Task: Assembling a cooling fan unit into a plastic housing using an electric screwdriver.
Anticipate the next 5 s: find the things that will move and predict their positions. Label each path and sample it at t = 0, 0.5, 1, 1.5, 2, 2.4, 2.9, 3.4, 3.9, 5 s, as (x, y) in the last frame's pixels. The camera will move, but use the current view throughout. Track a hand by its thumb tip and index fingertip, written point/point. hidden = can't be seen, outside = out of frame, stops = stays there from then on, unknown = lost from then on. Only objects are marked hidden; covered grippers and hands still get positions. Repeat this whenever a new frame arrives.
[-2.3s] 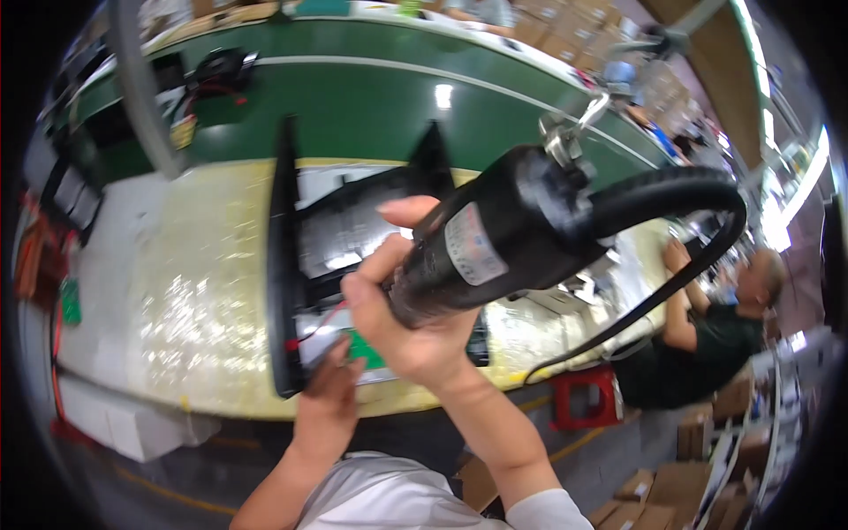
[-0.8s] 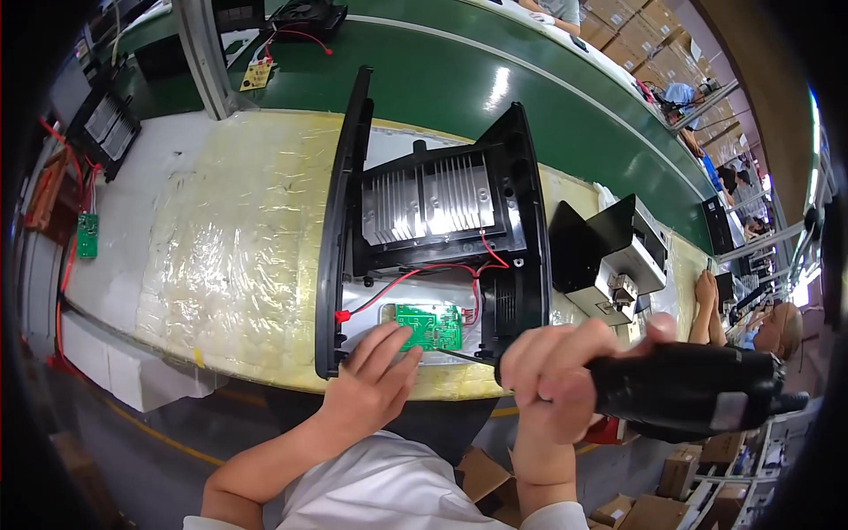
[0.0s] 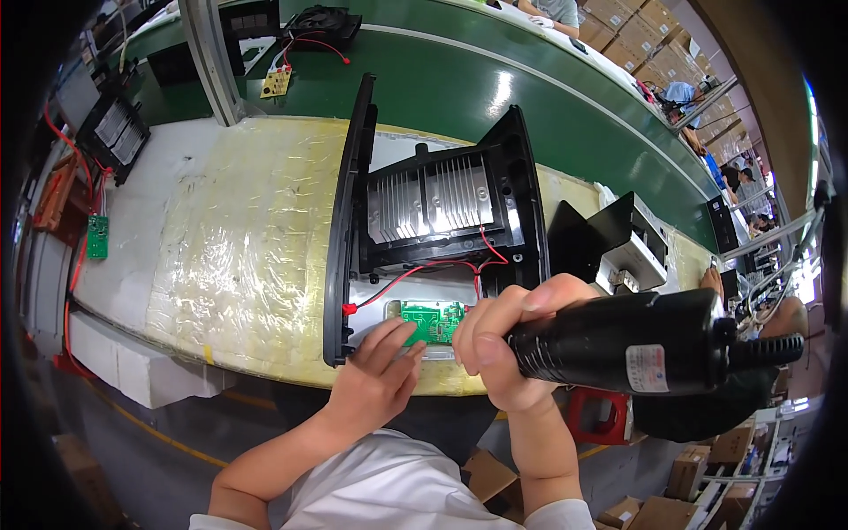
black electric screwdriver: (610, 344) (726, 346) (655, 289) (679, 289) stops
black and white plastic housing: (435, 249) (435, 249) (435, 249) (431, 238) (424, 235) (425, 231) (425, 231) (430, 235) (430, 237) (535, 102)
cooling fan unit with heatsink and wired circuit board: (435, 201) (435, 201) (428, 200) (436, 206) (438, 236) (439, 226) (439, 239) (445, 253) (438, 258) (538, 91)
left hand: (412, 366)/(418, 349) (429, 388)/(466, 364) (426, 254)/(452, 142) (428, 266)/(472, 145) (420, 297)/(478, 192) (423, 281)/(476, 179) (438, 297)/(484, 190) (436, 307)/(489, 209) (417, 318)/(477, 229) (412, 156)/(407, 141)
right hand: (469, 337)/(525, 295) (725, 329)/(732, 301) (639, 287)/(659, 281) (518, 296)/(534, 238) (524, 290)/(543, 237) (382, 355)/(374, 339) (474, 368)/(465, 366) (530, 288)/(539, 238) (519, 292)/(522, 242) (438, 192)/(444, 166)

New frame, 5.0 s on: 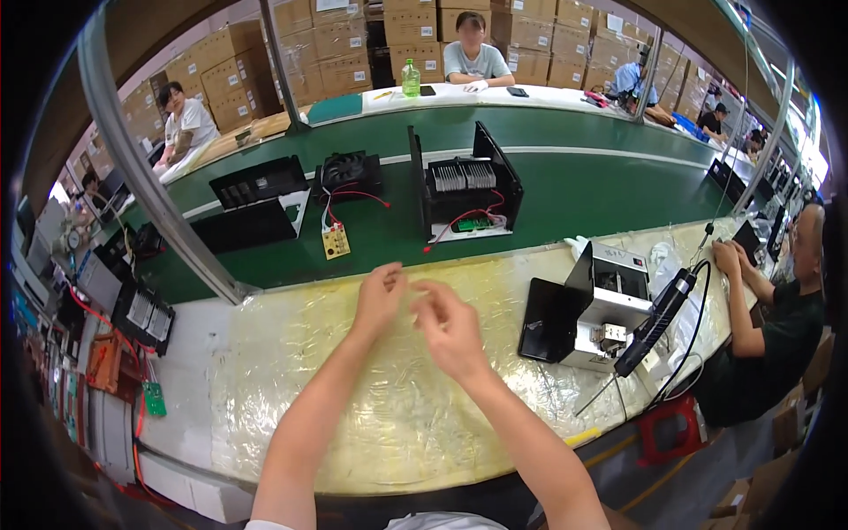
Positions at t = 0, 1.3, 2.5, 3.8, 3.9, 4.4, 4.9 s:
black and white plastic housing: (254, 205) (254, 205) (254, 205) (366, 323) (326, 357) stops
cooling fan unit with heatsink and wired circuit board: (350, 174) (325, 177) (502, 160) (623, 198) (630, 218) (627, 265) (594, 260)
left hand: (403, 271)/(396, 258) (291, 168)/(309, 174) (442, 144)/(429, 128) (340, 417)/(336, 386) (405, 484)/(355, 430) (384, 416)/(320, 399) (412, 435)/(387, 400)
right hand: (425, 305)/(424, 279) (392, 334)/(384, 324) (497, 237)/(533, 198) (613, 245)/(675, 203) (602, 266)/(697, 223) (558, 344)/(705, 274) (543, 338)/(692, 240)

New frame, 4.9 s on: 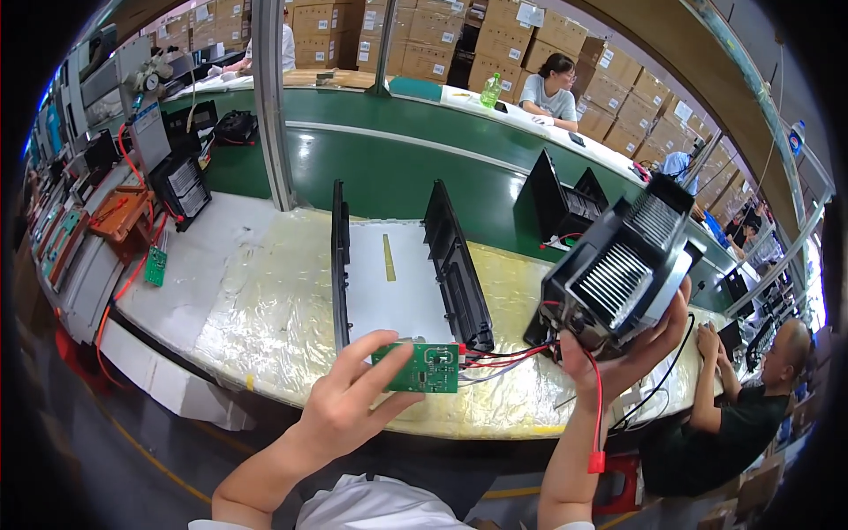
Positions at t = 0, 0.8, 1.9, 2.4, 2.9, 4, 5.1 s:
black electric screwdriver: (636, 350) (636, 350) (687, 383) (706, 334) (679, 300) (667, 296) (558, 340)
cooling fan unit with heatsink and wired circuit board: (620, 272) (390, 275) (393, 294) stops
left hand: (408, 393)/(407, 349) (404, 384)/(413, 358) (396, 425)/(403, 406) (366, 423)/(373, 403) unknown
right hand: (557, 330)/(682, 290) (403, 313)/(354, 278) (680, 384)/(687, 367) (685, 316)/(717, 288) (652, 293)/(673, 264) (636, 293)/(655, 278) (477, 335)/(541, 284)

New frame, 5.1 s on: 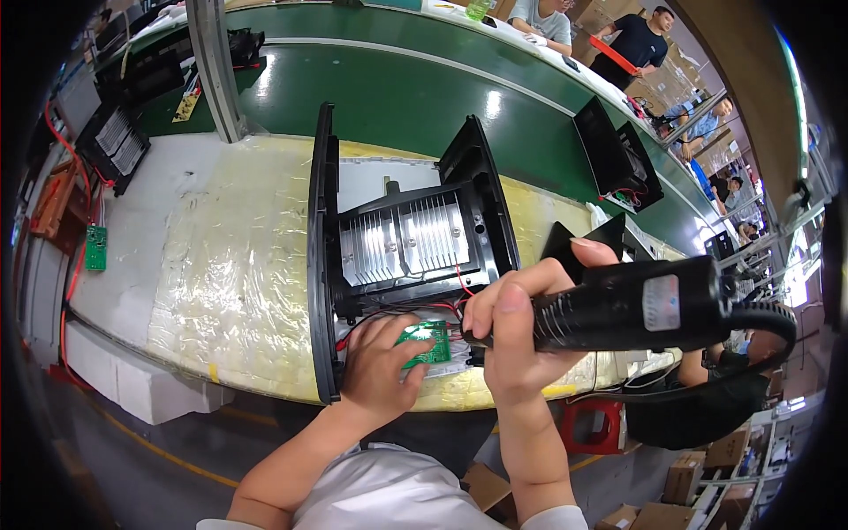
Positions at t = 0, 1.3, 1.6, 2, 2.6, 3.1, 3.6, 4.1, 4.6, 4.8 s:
black electric screwdriver: (610, 307) (697, 283) (674, 269) (713, 326) (584, 283) (566, 265) (528, 250) (711, 328) (692, 271) (686, 272)
left hand: (420, 368)/(429, 347) (371, 355)/(378, 335) (347, 361)/(354, 332) (339, 383)/(344, 346) (388, 386)/(392, 348) (394, 388)/(398, 350) (389, 388)/(393, 353) (356, 385)/(365, 352) (328, 378)/(336, 345) (329, 375)/(338, 341)
right hand: (507, 287)/(579, 233) (671, 259)/(697, 248) (633, 259)/(664, 230) (698, 296)/(680, 300) (446, 271)/(534, 199) (435, 260)/(506, 197) (402, 263)/(453, 219) (656, 306)/(624, 320) (654, 258)/(680, 233) (647, 273)/(669, 231)

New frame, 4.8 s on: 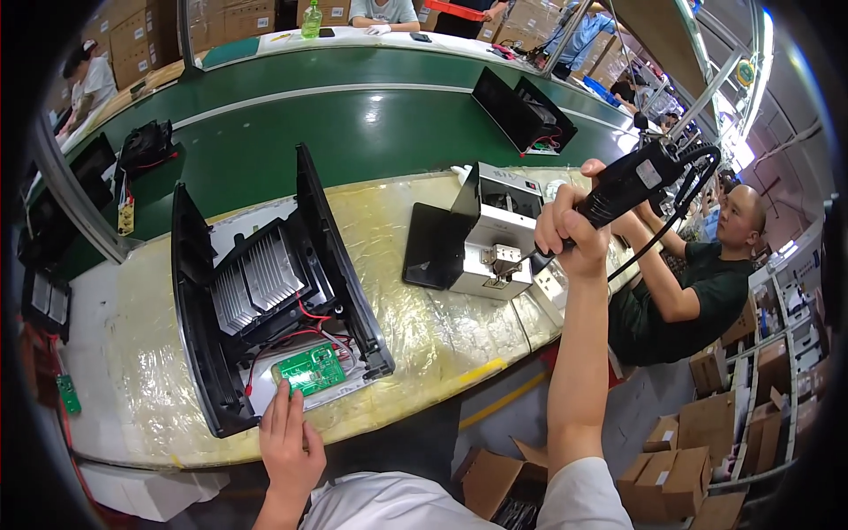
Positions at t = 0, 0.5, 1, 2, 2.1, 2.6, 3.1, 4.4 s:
black electric screwdriver: (615, 192) (602, 188) (636, 449) (229, 408) (320, 373) (592, 238) (552, 236) (570, 239)
cooling fan unit with heatsink and wired circuit board: (262, 278) (262, 278) (262, 278) (262, 278) (262, 278) (262, 278) (260, 283) (292, 311)
left hand: (302, 428)/(295, 394) (313, 427)/(310, 391) (351, 424)/(349, 385) (346, 427)/(343, 389) (332, 431)/(330, 394) (295, 465)/(301, 430) (235, 340)/(226, 232) (319, 366)/(316, 247)
right hand: (569, 211)/(580, 157) (560, 187)/(580, 161) (578, 472)/(579, 421) (324, 387)/(321, 339) (314, 386)/(308, 323) (532, 231)/(544, 213) (499, 254)/(533, 233) (386, 288)/(372, 244)

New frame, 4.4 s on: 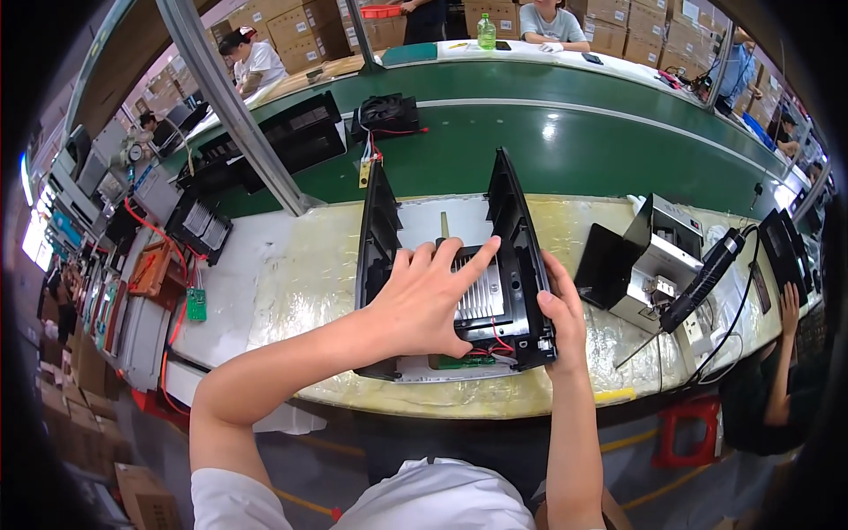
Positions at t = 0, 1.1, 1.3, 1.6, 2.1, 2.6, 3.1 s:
black and white plastic housing: (453, 276) (447, 270) (437, 276) (495, 228) (537, 145) stops
cooling fan unit with heatsink and wired circuit board: (457, 289) (454, 288) (437, 299) (497, 241) (536, 138) stops
left hand: (461, 344)/(492, 241) (444, 335)/(467, 244) (363, 371)/(335, 300) (446, 279)/(431, 229) (460, 246)/(468, 240) (464, 256)/(476, 249) (430, 259)/(441, 251)
right hand: (543, 293)/(539, 253) (531, 302)/(535, 263) (519, 358)/(527, 307) (565, 275)/(579, 250) (474, 241)/(468, 234) (470, 269)/(463, 253) (438, 274)/(434, 249)

